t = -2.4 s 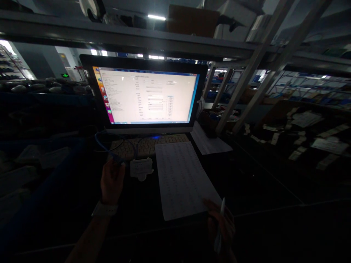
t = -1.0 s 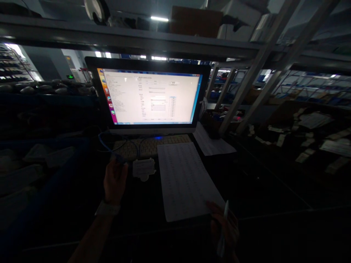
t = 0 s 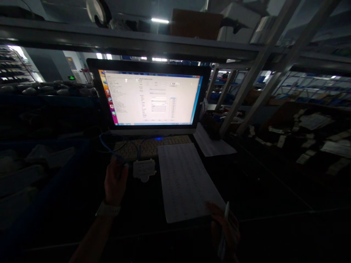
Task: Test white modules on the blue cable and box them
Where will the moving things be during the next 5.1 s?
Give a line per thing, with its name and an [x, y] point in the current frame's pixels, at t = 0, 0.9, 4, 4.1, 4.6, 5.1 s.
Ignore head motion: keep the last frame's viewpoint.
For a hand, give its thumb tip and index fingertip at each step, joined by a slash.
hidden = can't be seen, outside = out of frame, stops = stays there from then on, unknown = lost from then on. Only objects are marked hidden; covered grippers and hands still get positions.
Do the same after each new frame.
printed paper sheet: [186, 183] [186, 183] hidden [187, 194] stops
white pen: [224, 229] [224, 228] hidden [232, 200] [193, 159] [193, 158]

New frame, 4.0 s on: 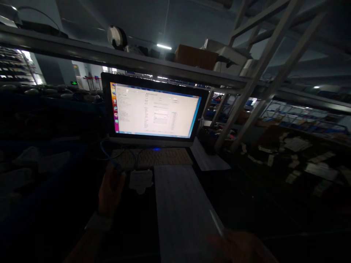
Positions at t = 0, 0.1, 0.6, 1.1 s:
white pen: hidden [229, 216] [190, 172] [190, 171]

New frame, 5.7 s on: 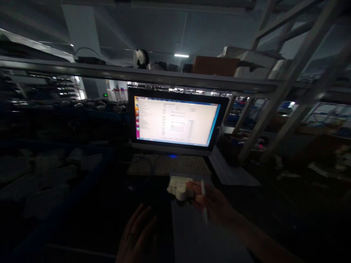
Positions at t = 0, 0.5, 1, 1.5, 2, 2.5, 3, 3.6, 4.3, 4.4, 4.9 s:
white pen: hidden [172, 201] [221, 183] [229, 185] stops
white module: hidden [153, 196] [154, 198] [157, 184] stops
left hand: [147, 232]/[156, 218] [142, 217]/[148, 202] [148, 211]/[154, 202] [154, 197]/[157, 186] stops

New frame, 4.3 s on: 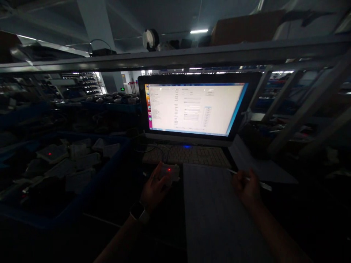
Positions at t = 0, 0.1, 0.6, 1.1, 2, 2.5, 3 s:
left hand: [168, 184]/[170, 175] [168, 183]/[170, 175] [168, 184]/[170, 175] [168, 183]/[170, 175] [168, 184]/[171, 175] [167, 181]/[162, 169] [152, 170]/[142, 172]

